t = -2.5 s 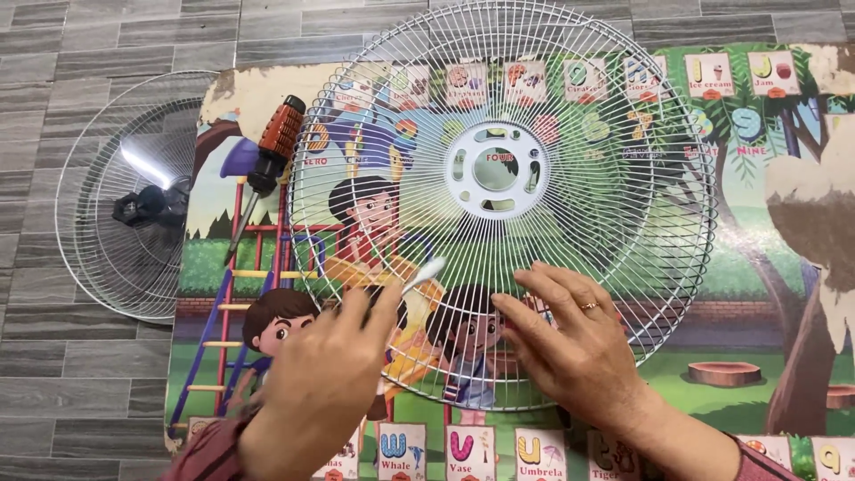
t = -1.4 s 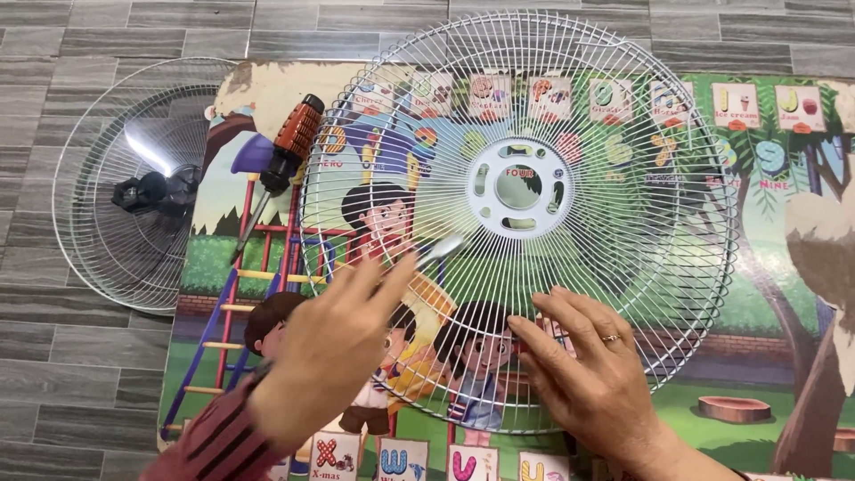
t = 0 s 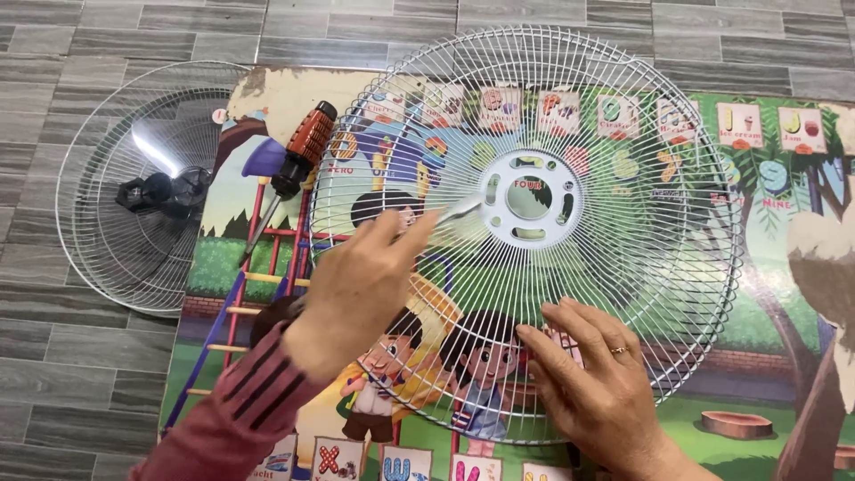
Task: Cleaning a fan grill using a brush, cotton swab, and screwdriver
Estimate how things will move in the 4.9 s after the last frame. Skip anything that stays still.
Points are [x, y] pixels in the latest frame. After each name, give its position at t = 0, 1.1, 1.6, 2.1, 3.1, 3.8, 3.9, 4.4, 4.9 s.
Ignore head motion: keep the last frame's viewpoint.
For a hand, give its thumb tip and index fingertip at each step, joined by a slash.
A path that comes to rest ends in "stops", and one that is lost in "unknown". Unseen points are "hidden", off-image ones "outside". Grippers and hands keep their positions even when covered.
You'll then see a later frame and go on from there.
white wire fan grill with ring hub: [528, 207] [527, 200] [527, 200] [527, 200] [523, 208] [527, 235] [528, 240] stops
gray toothbrush: [407, 232] [397, 211] [346, 203] [375, 194] [435, 193] [422, 190] [412, 186] [425, 179] [422, 128]
left hand: [395, 245]/[429, 204] [400, 227]/[430, 189] [355, 216]/[378, 182] [376, 194]/[411, 173] [436, 187]/[469, 166] [421, 176]/[448, 154] [415, 180]/[445, 155] [442, 178]/[471, 157] [446, 122]/[467, 109]
right hand: [530, 362]/[526, 330] [593, 480]/[592, 387] unknown

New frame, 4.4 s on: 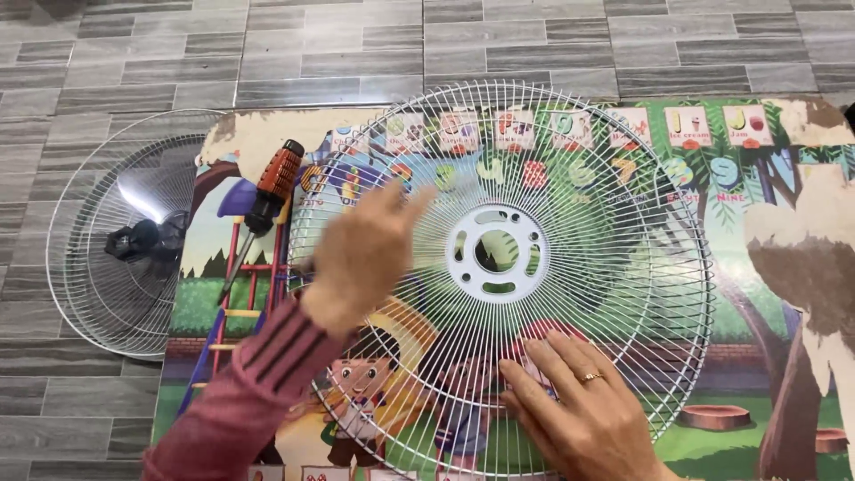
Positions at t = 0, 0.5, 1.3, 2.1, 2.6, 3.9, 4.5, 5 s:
gray toothbrush: [394, 211] [387, 163] [401, 195] [438, 190] [456, 157] [492, 159] [498, 192] [457, 226]
left hand: [410, 208]/[435, 186] [409, 156]/[428, 142] [430, 184]/[453, 174] [466, 170]/[507, 156] [482, 147]/[497, 145] [526, 154]/[540, 151] [529, 192]/[545, 197] [482, 225]/[502, 221]

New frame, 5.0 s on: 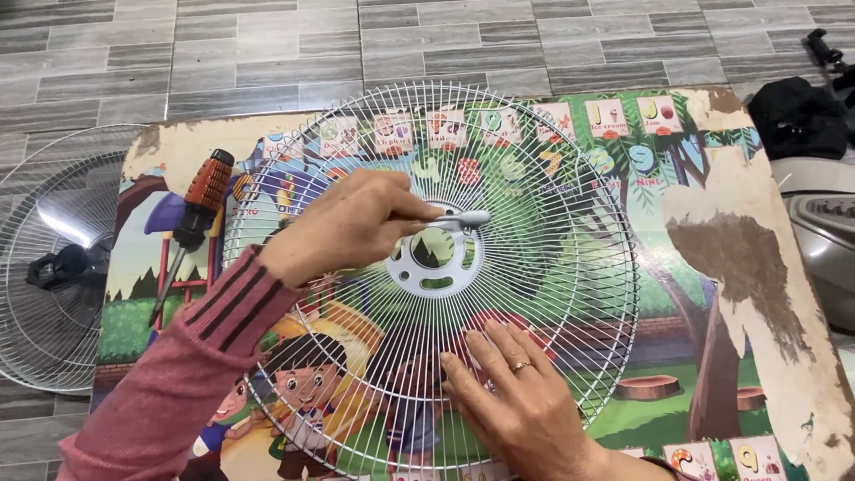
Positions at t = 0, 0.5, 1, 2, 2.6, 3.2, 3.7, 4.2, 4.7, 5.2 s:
gray toothbrush: [395, 222] [427, 219] [478, 202] [410, 256] [491, 271] [466, 304] [394, 289] [442, 295] [441, 305] [386, 289]
left hand: [419, 219]/[440, 214] [455, 213]/[476, 205] [497, 192]/[517, 195] [433, 263]/[459, 244] [512, 268]/[539, 260] [478, 308]/[509, 308] [417, 283]/[452, 273] [455, 290]/[497, 290] [460, 306]/[487, 307] [411, 287]/[443, 279]
right hand: [447, 390]/[450, 355] [450, 390]/[451, 355] [448, 389]/[449, 359] [448, 386]/[451, 361] [443, 394]/[447, 358] [447, 391]/[450, 359] [450, 388]/[452, 359] [451, 388]/[448, 356] [450, 391]/[448, 358] [469, 381]/[461, 358]

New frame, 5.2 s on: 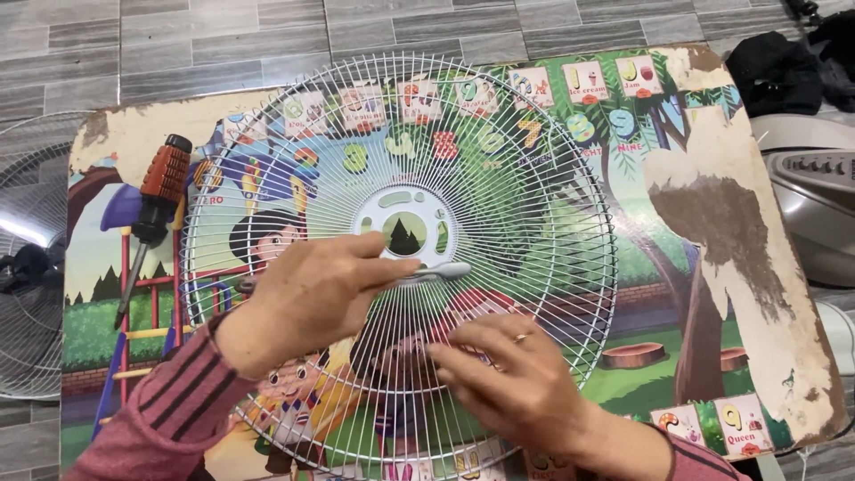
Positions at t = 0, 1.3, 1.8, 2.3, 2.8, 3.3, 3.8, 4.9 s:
white wire fan grill with ring hub: [402, 242] [379, 226] [380, 227] [373, 225] [372, 229] [373, 226] [376, 229] [366, 228]
gray toothbrush: [357, 278] [502, 316] [554, 318] [423, 249] [474, 262] [533, 277] [393, 236] [523, 251]
left hand: [384, 274]/[417, 264] [535, 336]/[528, 327] [569, 323]/[571, 338] [466, 258]/[465, 261] [504, 275]/[494, 278] [549, 281]/[558, 294] [421, 245]/[444, 249] [550, 265]/[533, 263]
right hand: [447, 367]/[437, 345] [570, 187]/[566, 162] [568, 184]/[564, 160] [564, 192]/[560, 168] [562, 192]/[558, 170] [560, 187]/[558, 164] [561, 189]/[557, 167] [557, 196]/[554, 170]

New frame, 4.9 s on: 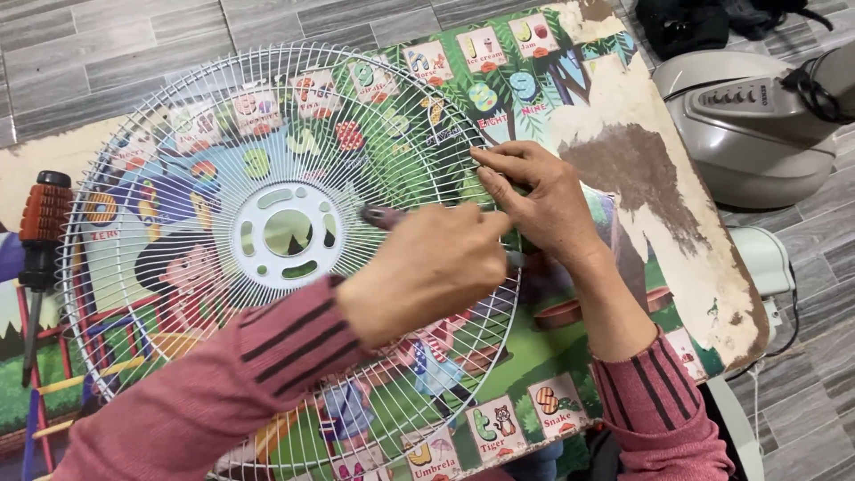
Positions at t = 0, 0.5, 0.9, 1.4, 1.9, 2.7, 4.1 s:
white wire fan grill with ring hub: [289, 240] [290, 242] [284, 243] [285, 244] [279, 251] stops
gray toothbrush: [454, 240] [343, 234] [455, 225] [329, 223] [454, 195] [441, 201] [376, 189]
left hand: [482, 251]/[465, 251] [384, 236]/[398, 235] [475, 227]/[483, 235] [353, 228]/[378, 233] [468, 193]/[485, 208] [471, 215]/[458, 217] [382, 183]/[409, 194]
right hand: [482, 178]/[475, 153] [484, 178]/[473, 157] [484, 174]/[470, 154] [481, 175]/[468, 156] [493, 171]/[481, 163] [492, 179]/[482, 163] [506, 148]/[481, 162]

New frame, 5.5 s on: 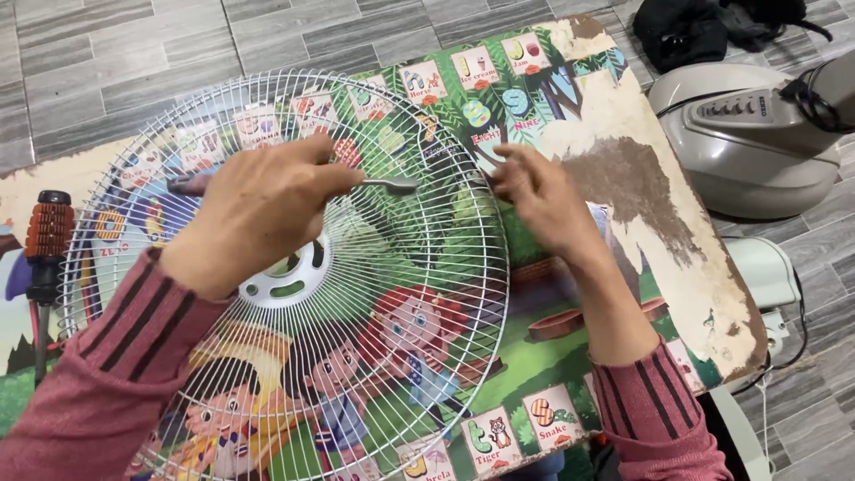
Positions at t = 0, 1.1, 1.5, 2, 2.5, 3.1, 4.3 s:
white wire fan grill with ring hub: [282, 259] [264, 268] [268, 267] [267, 267] [270, 267] [272, 270] [270, 277]
gray toothbrush: [294, 184] [390, 180] [350, 177] [414, 164] [295, 192] [336, 174] [281, 184]
left hand: [319, 185]/[345, 190] [405, 177]/[424, 182] [374, 170]/[387, 180] [434, 158]/[441, 170] [320, 185]/[348, 191] [347, 168]/[373, 172] [308, 180]/[331, 184]
right hand: [508, 162]/[491, 155] [459, 300]/[442, 273] [463, 295]/[443, 269] [460, 296]/[445, 271] stops

